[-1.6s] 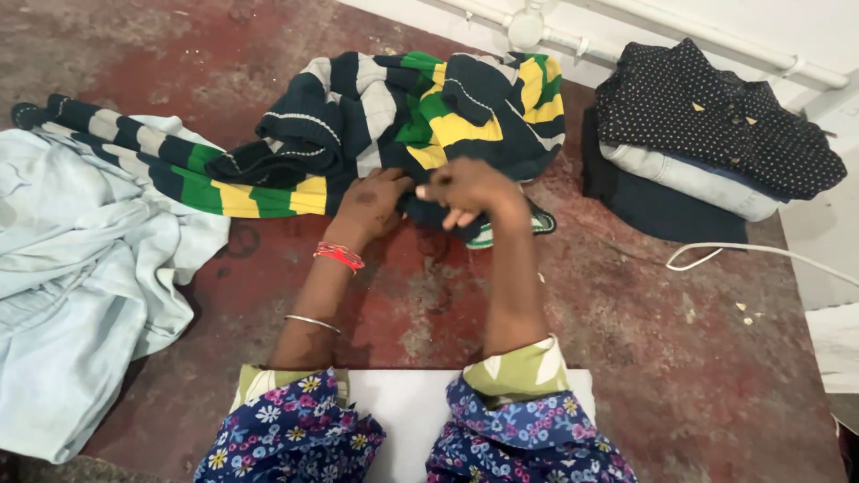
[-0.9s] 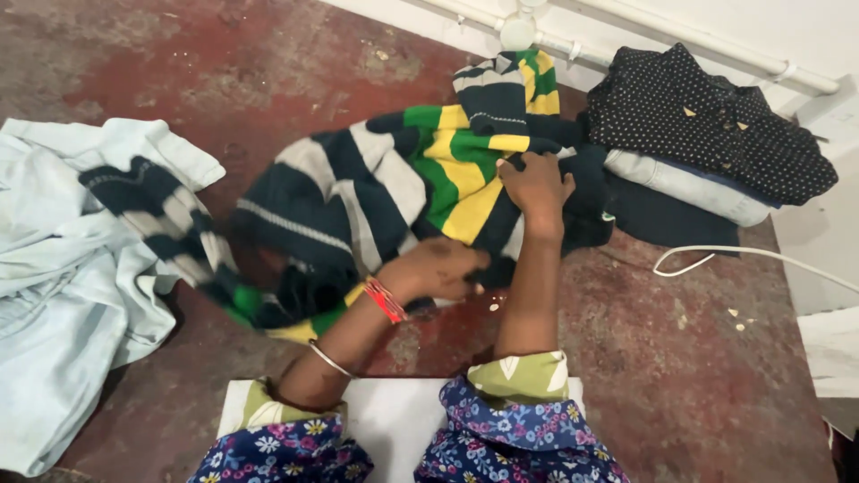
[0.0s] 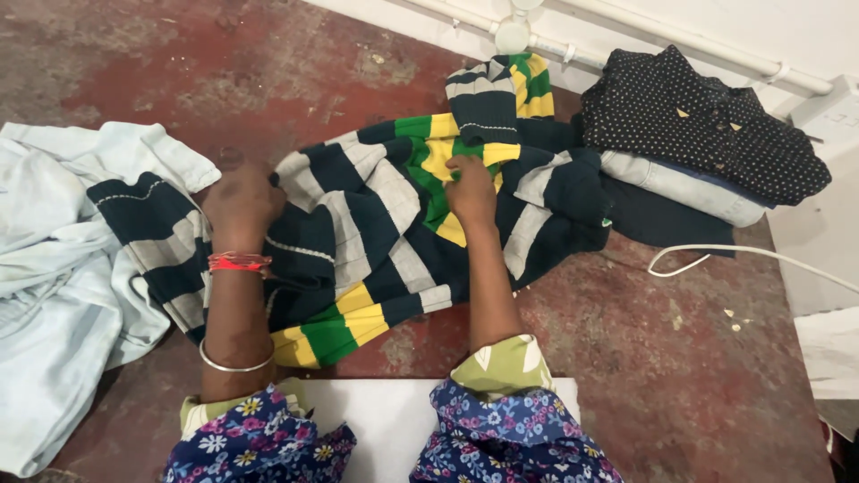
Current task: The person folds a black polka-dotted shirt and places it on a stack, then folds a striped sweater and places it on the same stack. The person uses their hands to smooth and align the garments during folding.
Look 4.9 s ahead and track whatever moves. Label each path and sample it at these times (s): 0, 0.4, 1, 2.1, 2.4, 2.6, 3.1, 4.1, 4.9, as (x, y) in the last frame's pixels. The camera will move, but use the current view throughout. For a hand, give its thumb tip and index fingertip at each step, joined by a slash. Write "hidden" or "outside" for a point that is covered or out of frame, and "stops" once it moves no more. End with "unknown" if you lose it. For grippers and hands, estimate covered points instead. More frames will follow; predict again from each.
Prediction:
navy, grey, green and yellow striped sweater: (409, 215) (421, 217) (440, 243) (431, 234) (440, 225) (442, 223) (447, 220) (417, 196) (415, 167)
left hand: (274, 185)/(270, 165) (321, 194)/(323, 171) (318, 234)/(318, 204) (269, 134)/(254, 114) (275, 168)/(259, 169) (297, 180)/(266, 179) (309, 157)/(288, 158) (302, 158)/(277, 145) (304, 103)/(283, 77)
right hand: (447, 184)/(450, 166) (484, 200)/(487, 193) (515, 164)/(535, 157) (476, 164)/(474, 151) (510, 123)/(515, 112) (514, 116)/(521, 107) (518, 120)/(523, 109) (480, 128)/(481, 124) (443, 125)/(469, 100)

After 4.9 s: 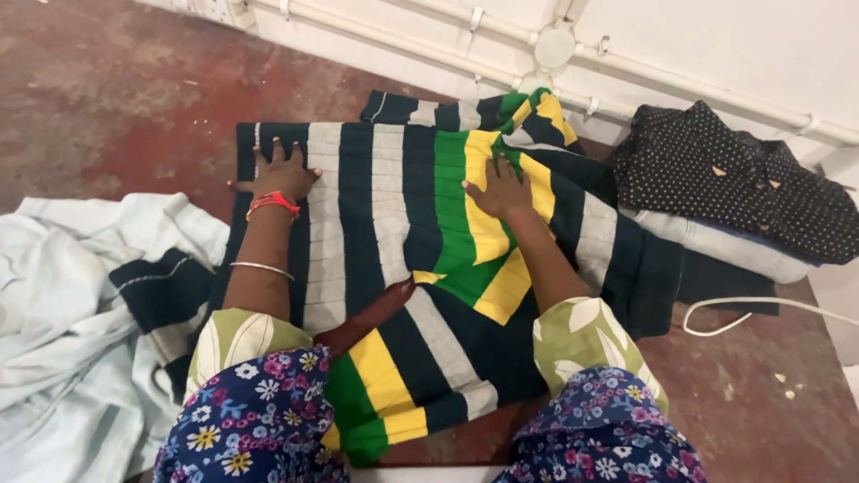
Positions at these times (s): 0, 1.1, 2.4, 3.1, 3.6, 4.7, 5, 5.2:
navy, grey, green and yellow striped sweater: (436, 228) (430, 240) (432, 260) (431, 221) (435, 241) (456, 238) (451, 245) (446, 236)
left hand: (321, 168)/(299, 142) (345, 323)/(347, 251) (255, 272)/(220, 232) (217, 248)/(202, 233) (218, 271)/(176, 242) (561, 336)/(559, 283) (574, 278)/(591, 260) (549, 241)/(547, 193)
right hand: (465, 185)/(491, 157) (443, 231)/(444, 216) (461, 331)/(457, 310) (442, 287)/(431, 272) (463, 304)/(461, 294) (685, 250)/(672, 229) (630, 259)/(613, 230) (599, 259)/(569, 240)

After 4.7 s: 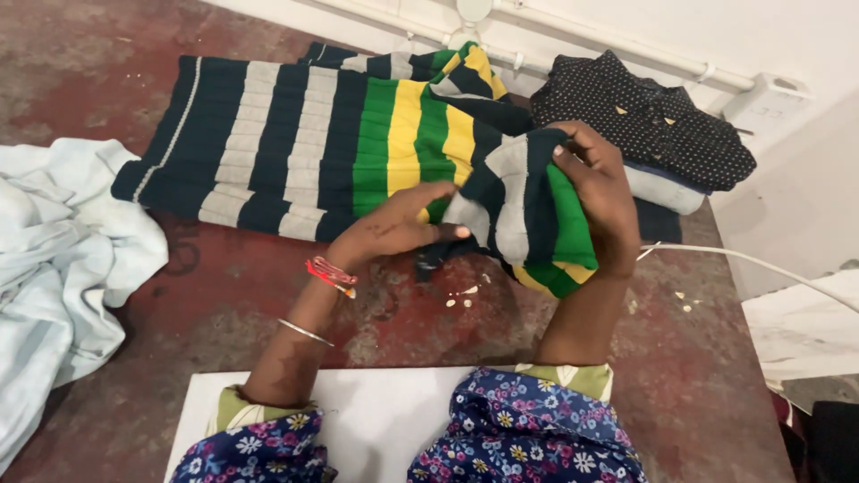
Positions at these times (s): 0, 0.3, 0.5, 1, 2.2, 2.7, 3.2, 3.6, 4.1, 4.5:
left hand: (462, 234)/(460, 193) (440, 151)/(460, 145) (427, 131)/(434, 103) (443, 139)/(411, 104) (490, 167)/(481, 89) (463, 142)/(462, 102) (499, 162)/(475, 95) (520, 196)/(515, 139) (491, 202)/(469, 104) (447, 258)/(430, 236)
right hand: (553, 154)/(542, 138) (517, 171)/(506, 150) (498, 177)/(478, 168) (572, 135)/(560, 102) (646, 132)/(670, 108) (620, 158)/(697, 82) (661, 134)/(690, 117) (612, 189)/(648, 118) (632, 146)/(650, 124) (642, 128)/(666, 113)

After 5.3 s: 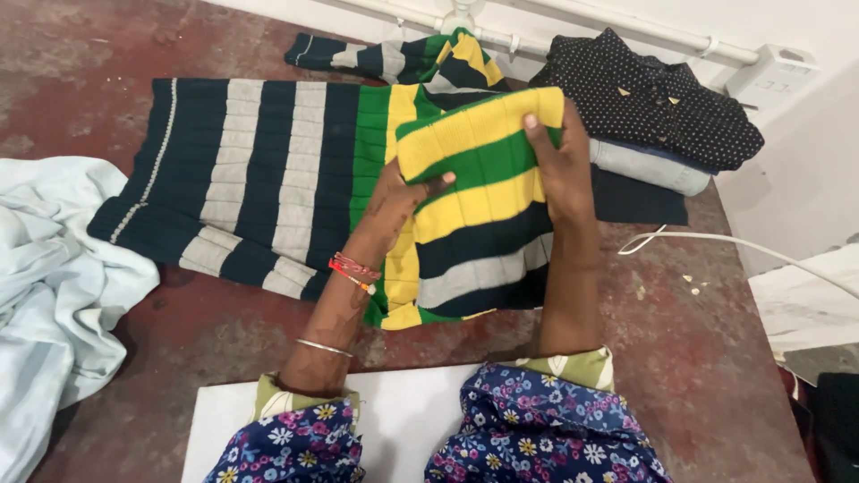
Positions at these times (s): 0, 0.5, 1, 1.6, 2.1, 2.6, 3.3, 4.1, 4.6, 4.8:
navy, grey, green and yellow striped sweater: (362, 188) (355, 180) (343, 196) (344, 198) (348, 198) (345, 195) (347, 201) (358, 198) (343, 207) (342, 205)
left hand: (450, 179)/(444, 149) (384, 185)/(386, 183) (360, 221)/(356, 223) (366, 230)/(371, 213) (371, 220)/(376, 208) (367, 202)/(371, 188) (359, 199)/(352, 192) (357, 195)/(342, 189) (255, 203)/(240, 190) (257, 206)/(240, 188)
right hand: (527, 119)/(530, 105) (488, 193)/(496, 179) (470, 183)/(473, 183) (465, 149)/(470, 145) (433, 131)/(443, 122) (433, 122)/(441, 121) (369, 193)/(375, 161) (389, 206)/(389, 177) (410, 197)/(430, 171) (409, 200)/(423, 174)

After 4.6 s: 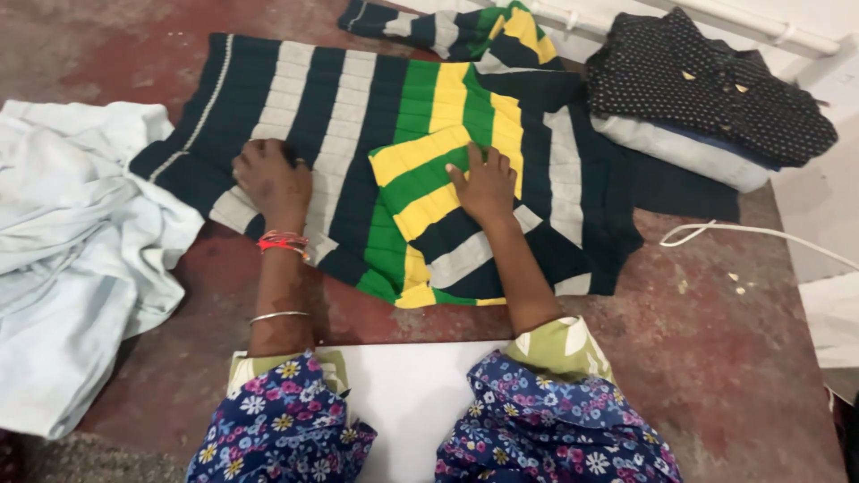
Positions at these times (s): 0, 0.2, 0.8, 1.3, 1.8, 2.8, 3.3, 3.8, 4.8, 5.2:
navy, grey, green and yellow striped sweater: (383, 174) (381, 172) (392, 177) (391, 177) (387, 179) (387, 178) (384, 178) (384, 193) stops
left hand: (298, 164)/(284, 150) (299, 167)/(284, 148) (194, 165)/(172, 154) (121, 190)/(119, 174) (238, 147)/(203, 128) (214, 144)/(169, 142) (219, 152)/(183, 151) (215, 207)/(182, 201) (457, 139)/(433, 114) (458, 140)/(434, 112)
right hand: (450, 169)/(472, 144) (448, 171)/(465, 146) (385, 269)/(397, 262) (407, 297)/(410, 283) (363, 274)/(382, 267) (331, 271)/(353, 264) (419, 180)/(438, 144) (427, 222)/(440, 181) (487, 108)/(491, 100) (490, 90)/(493, 88)

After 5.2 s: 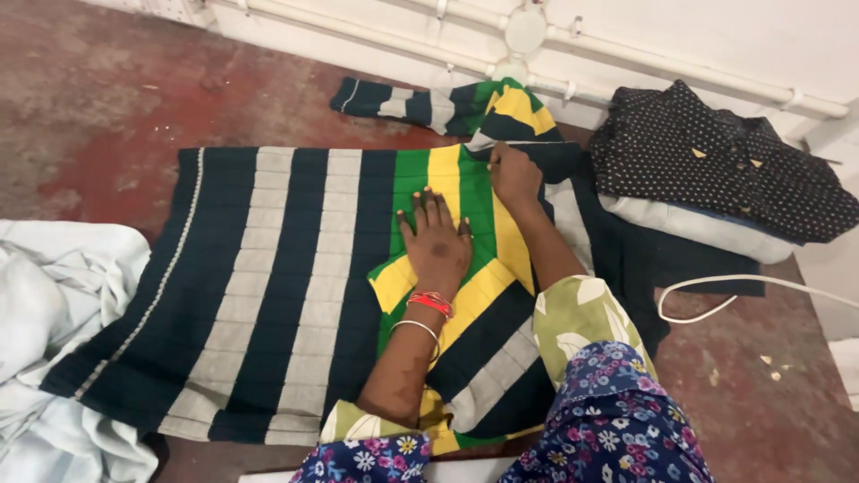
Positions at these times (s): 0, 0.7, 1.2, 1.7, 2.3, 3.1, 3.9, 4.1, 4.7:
navy, grey, green and yellow striped sweater: (383, 275) (384, 280) (384, 274) (383, 279) (386, 278) (383, 285) (393, 283) (395, 283) (412, 285)
left hand: (463, 220)/(436, 192) (463, 220)/(436, 192) (465, 220)/(461, 199) (482, 242)/(482, 190) (484, 236)/(483, 212) (478, 190)/(464, 173) (512, 235)/(536, 233) (518, 208)/(539, 197) (520, 179)/(527, 203)
right hand: (492, 162)/(495, 161) (423, 153)/(431, 142) (516, 132)/(518, 118) (495, 165)/(494, 163) (469, 137)/(486, 103) (489, 153)/(499, 129) (562, 205)/(552, 191) (587, 188)/(582, 171) (635, 179)/(651, 144)

